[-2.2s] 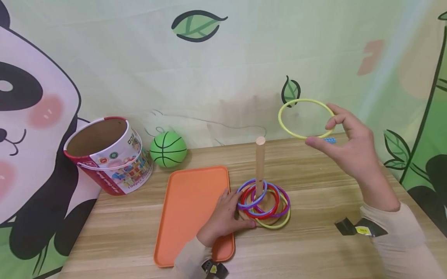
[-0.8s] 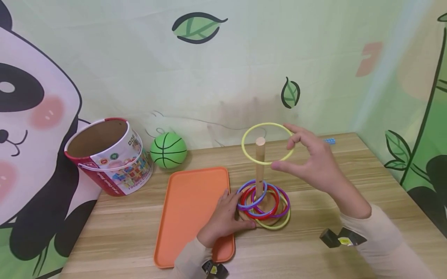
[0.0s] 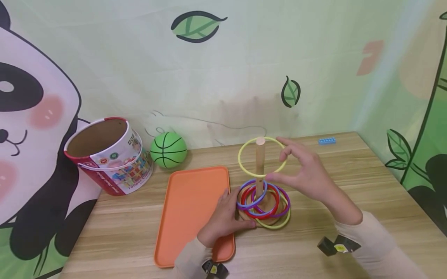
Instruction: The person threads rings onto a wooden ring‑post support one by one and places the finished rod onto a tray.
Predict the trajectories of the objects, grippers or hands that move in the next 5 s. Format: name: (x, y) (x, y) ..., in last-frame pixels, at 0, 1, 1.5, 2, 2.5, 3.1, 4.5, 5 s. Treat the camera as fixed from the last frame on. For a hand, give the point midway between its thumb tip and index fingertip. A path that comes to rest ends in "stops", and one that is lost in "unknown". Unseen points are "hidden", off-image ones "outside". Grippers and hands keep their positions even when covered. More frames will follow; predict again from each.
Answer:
yellow plastic ring: (263, 157) (261, 168) (261, 175) (260, 180) (258, 184) (256, 187) (253, 191) (252, 193)
right hand: (269, 169) (266, 179) (265, 183) (262, 186) (260, 188) (257, 191) (250, 182) (247, 173)

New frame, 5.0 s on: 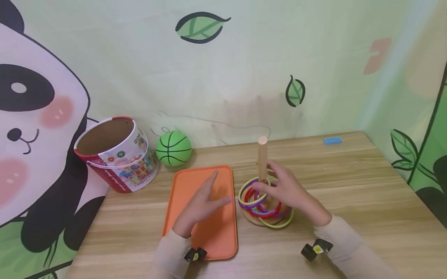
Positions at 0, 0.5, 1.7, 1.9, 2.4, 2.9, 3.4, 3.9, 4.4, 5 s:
yellow plastic ring: (255, 191) (255, 191) (255, 191) (255, 191) (254, 190) (255, 185) stops
wooden post with colored rings: (264, 194) (264, 194) (263, 193) (263, 193) (262, 191) (264, 185) stops
orange tray: (201, 212) (201, 212) (200, 213) (200, 213) (200, 213) (202, 213) (213, 212) (226, 210) (248, 208) (268, 209)
left hand: (222, 180) (176, 173) (174, 196) (174, 196) (174, 195) (175, 196) (185, 194) (196, 191) (212, 189) (229, 189)
right hand: (250, 172) (252, 166) (251, 170) (252, 170) (250, 167) (252, 162) stops

